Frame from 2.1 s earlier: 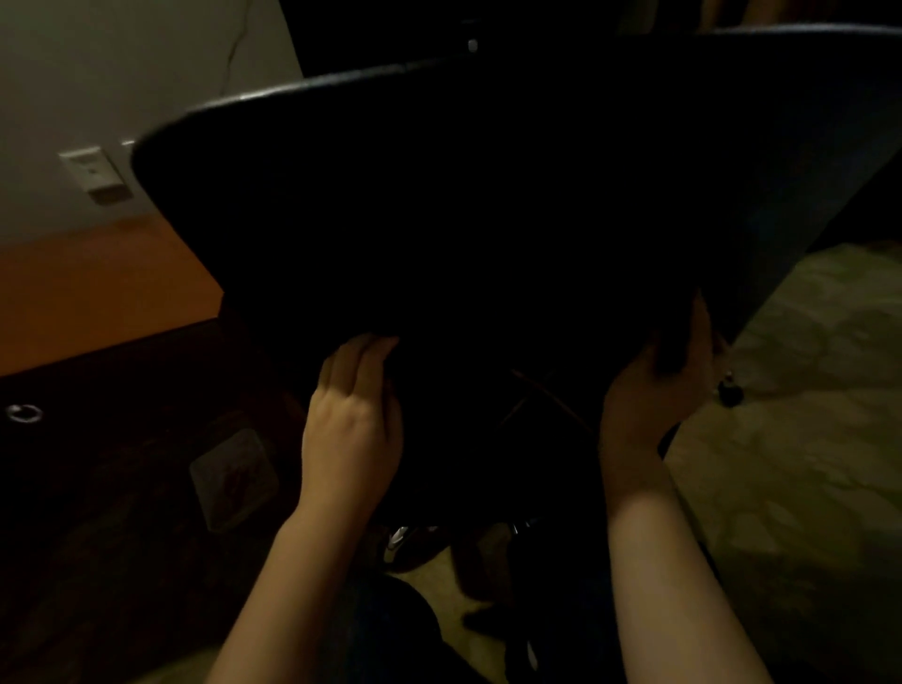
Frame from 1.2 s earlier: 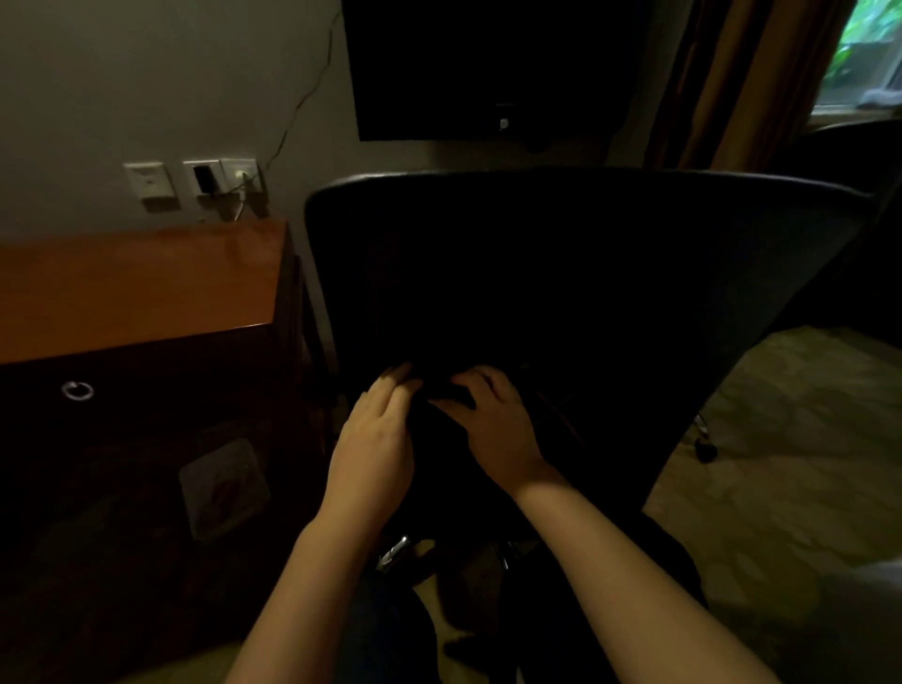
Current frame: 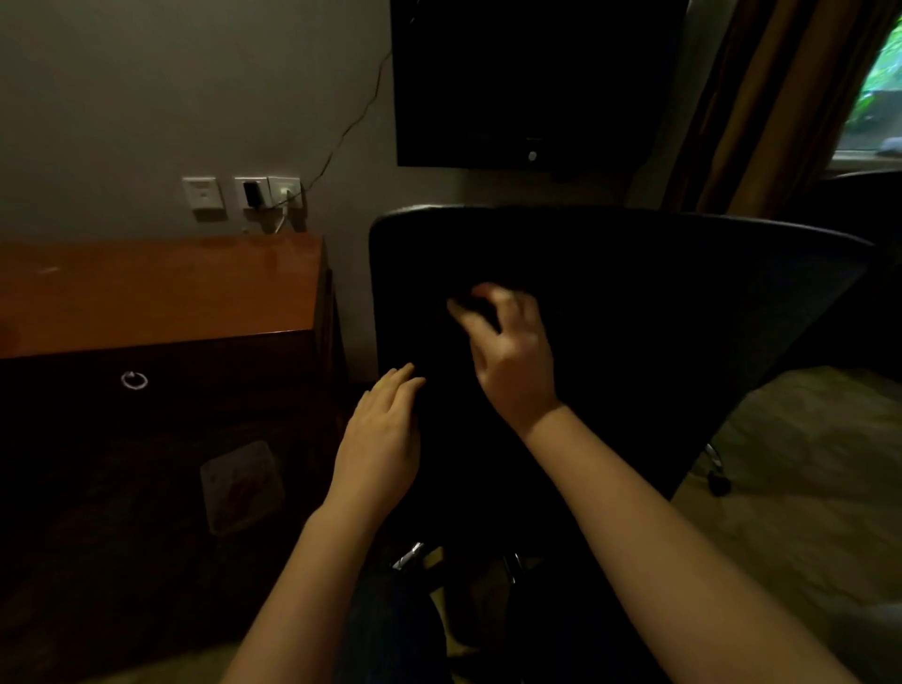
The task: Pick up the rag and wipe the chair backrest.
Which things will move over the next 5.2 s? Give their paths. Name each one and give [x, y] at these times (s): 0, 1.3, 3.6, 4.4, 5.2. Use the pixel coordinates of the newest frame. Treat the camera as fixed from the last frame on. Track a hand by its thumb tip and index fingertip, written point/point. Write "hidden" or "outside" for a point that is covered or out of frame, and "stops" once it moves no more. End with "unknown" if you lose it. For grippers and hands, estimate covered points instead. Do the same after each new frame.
dark green rag: [482, 310] [654, 324] hidden [671, 370] [634, 388]
black swivel office chair: [561, 374] [581, 374] [564, 353] [553, 347] [559, 342]
left hand: [410, 416]/[419, 371] [543, 407]/[548, 360] [545, 467]/[545, 413] [527, 470]/[528, 409] [539, 465]/[528, 409]
right hand: [473, 327]/[457, 299] [639, 338]/[627, 313] unknown

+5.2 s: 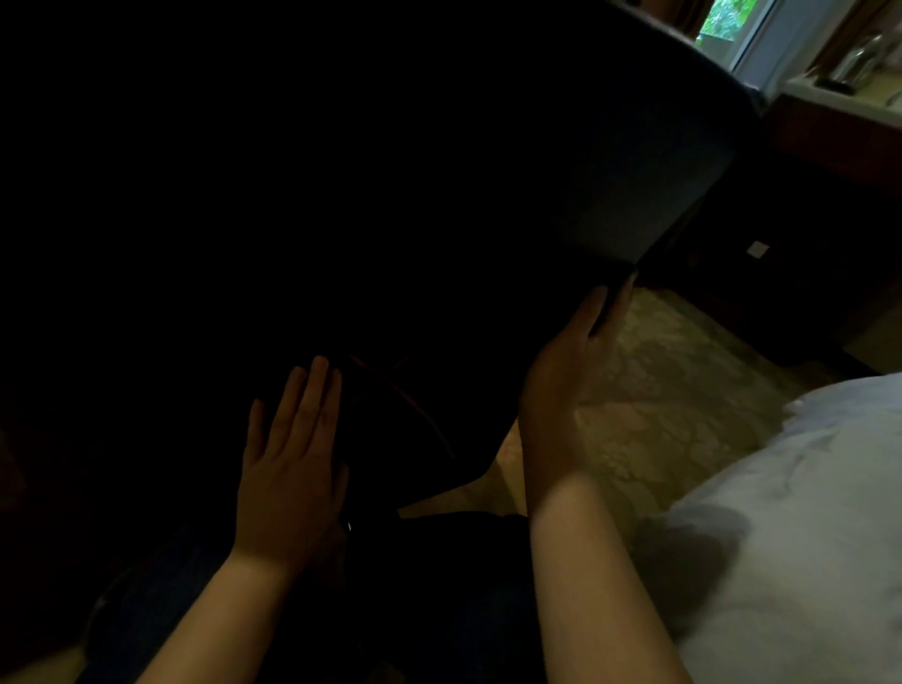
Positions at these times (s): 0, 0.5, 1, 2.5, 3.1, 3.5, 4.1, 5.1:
dark green rag: [472, 338] [442, 355] [528, 355] [477, 371] [387, 369] [309, 386] [478, 389] [267, 413]
black swivel office chair: [374, 268] [358, 271] [366, 264] [347, 265] stops
left hand: [342, 453]/[327, 373] [335, 458]/[327, 377] [319, 476]/[318, 380] [291, 462]/[263, 375] [279, 466]/[264, 380] [260, 461]/[253, 387] [274, 465]/[258, 383] [248, 446]/[234, 401]

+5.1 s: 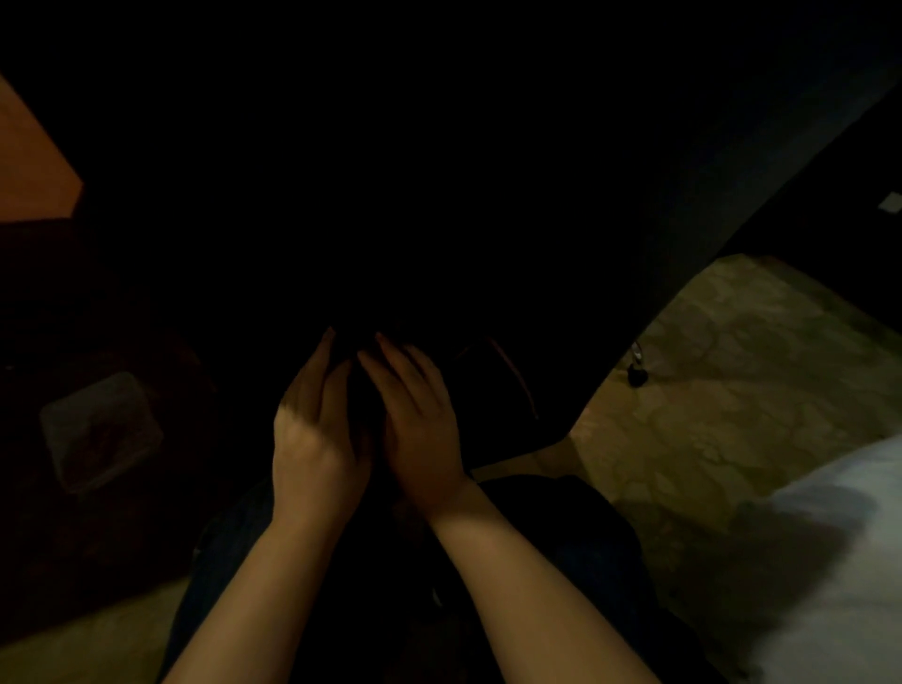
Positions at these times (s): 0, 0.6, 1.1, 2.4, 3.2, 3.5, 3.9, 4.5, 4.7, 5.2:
dark green rag: [375, 369] [433, 428] [449, 436] [532, 343] [525, 350] [597, 353] [552, 342] [355, 403] [450, 354] [545, 344]
black swivel office chair: [451, 226] [451, 238] [449, 237] [425, 242] [434, 247] [450, 243] [455, 244] [459, 248] [464, 247] [493, 250]
left hand: [358, 400]/[344, 359] [392, 428]/[392, 398] [388, 434]/[385, 416] [241, 410]/[196, 367] [259, 416]/[204, 349] [262, 430]/[220, 364] [260, 423]/[236, 373] [258, 418]/[232, 360] [263, 419]/[240, 363] [295, 434]/[298, 383]
right hand: [377, 382]/[368, 349] [419, 449]/[438, 377] [432, 438]/[442, 411] [515, 334]/[542, 312] [513, 351]/[524, 326] [584, 348]/[603, 330] [541, 337]/[558, 312] [353, 410]/[343, 392] [454, 353]/[436, 333] [527, 336]/[551, 311]

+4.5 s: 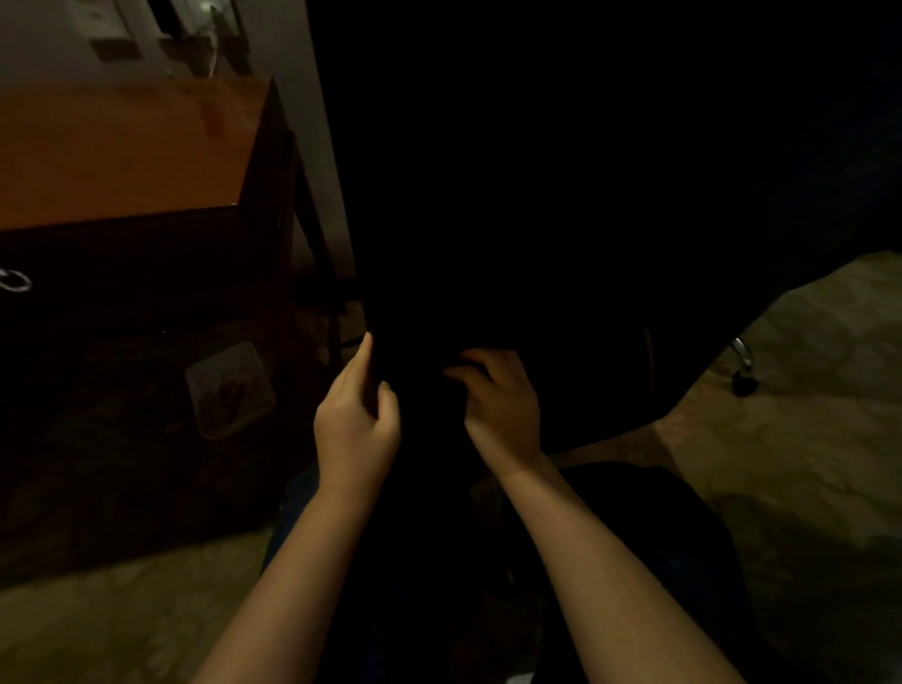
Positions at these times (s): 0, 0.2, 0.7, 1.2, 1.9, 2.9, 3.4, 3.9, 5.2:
dark green rag: [465, 378] [560, 337] [660, 334] [494, 381] [541, 264] [450, 407] [537, 351] [636, 342] [701, 353]
black swivel office chair: [578, 233] [584, 231] [616, 234] [616, 243] [607, 229] [595, 250] [609, 237] [608, 228] [555, 222]
left hand: [382, 383]/[364, 330] [386, 384]/[371, 333] [414, 399]/[420, 354] [413, 385]/[424, 351] [406, 386]/[424, 356] [394, 370]/[414, 354] [438, 385]/[428, 353] [433, 398]/[439, 369] [452, 409]/[432, 323]
right hand: [464, 384]/[453, 367] [565, 337]/[548, 316] [641, 325]/[669, 300] [494, 386]/[471, 371] [542, 268]/[519, 242] [430, 424]/[428, 415] [535, 341]/[518, 332] [613, 356]/[622, 320] [680, 362]/[681, 334]

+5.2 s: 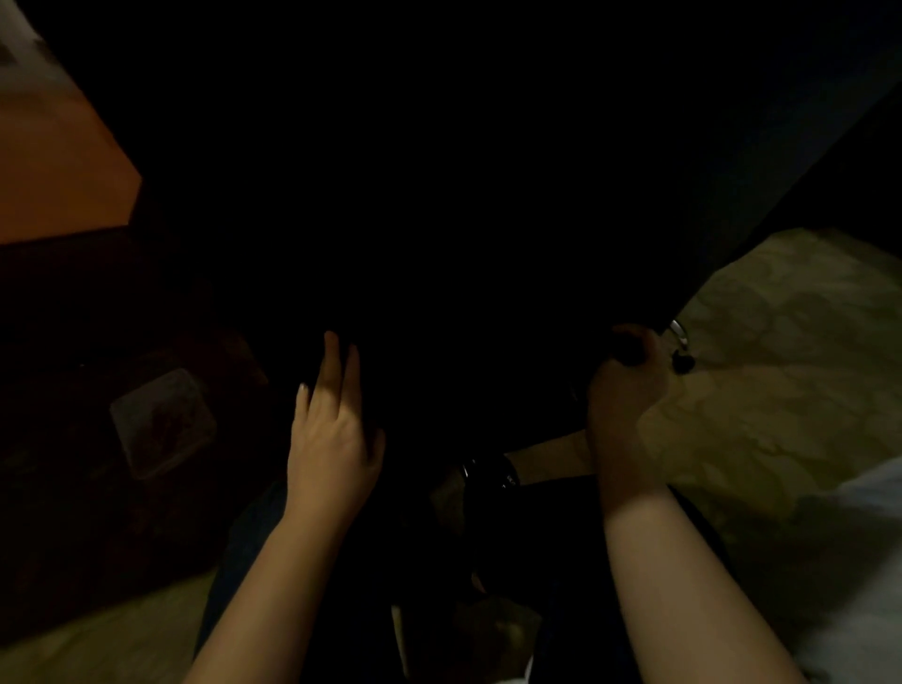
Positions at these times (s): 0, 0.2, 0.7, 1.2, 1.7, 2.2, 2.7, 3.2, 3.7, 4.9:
dark green rag: [627, 346] [603, 344] [421, 378] [545, 353] [639, 351] [466, 363] [563, 364] [661, 356] [595, 430] [609, 372]
black swivel office chair: [472, 226] [466, 224] [458, 225] [453, 225] [445, 225] [447, 220] [434, 229] [435, 238] [430, 234] [431, 243]
left hand: [386, 427]/[353, 340] [386, 423]/[353, 337] [374, 421]/[364, 353] [395, 417]/[366, 342] [388, 417]/[355, 340] [405, 411]/[382, 346] [429, 419]/[401, 339] [438, 424]/[422, 346] [441, 426]/[426, 344] [434, 425]/[419, 346]
right hand: [608, 356]/[607, 328] [589, 352]/[585, 326] [419, 385]/[399, 372] [549, 359]/[529, 332] [621, 355]/[630, 323] [461, 367]/[449, 340] [576, 342]/[541, 349] [650, 362]/[628, 341] [593, 434]/[575, 424] [591, 367]/[590, 349]

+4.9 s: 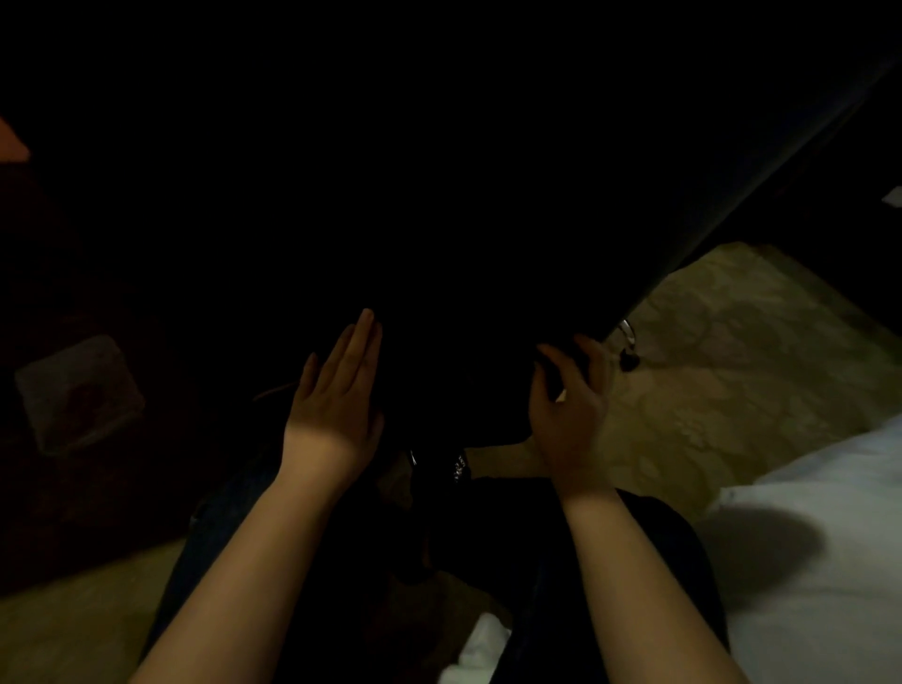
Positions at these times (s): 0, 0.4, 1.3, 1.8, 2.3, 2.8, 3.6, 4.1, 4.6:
dark green rag: [561, 367] [522, 412] [566, 293] [522, 383] [565, 330] [536, 341] [527, 345] [366, 362] [521, 344]
black swivel office chair: [388, 219] [395, 211] [396, 210] [401, 216] [409, 212] [404, 205] [403, 199] [408, 201] [411, 209]
left hand: [381, 412]/[369, 328] [380, 412]/[370, 328] [380, 412]/[366, 330] [380, 411]/[370, 331] [371, 416]/[369, 335] [293, 403]/[267, 326] [250, 392]/[208, 347] [258, 398]/[215, 339] [236, 385]/[192, 331]
right hand: [543, 361]/[544, 342] [514, 422]/[504, 411] [560, 295]/[544, 266] [519, 389]/[505, 367] [559, 334]/[557, 299] [524, 348]/[516, 317] [514, 346]/[536, 325] [363, 374]/[352, 344] [513, 339]/[520, 321]

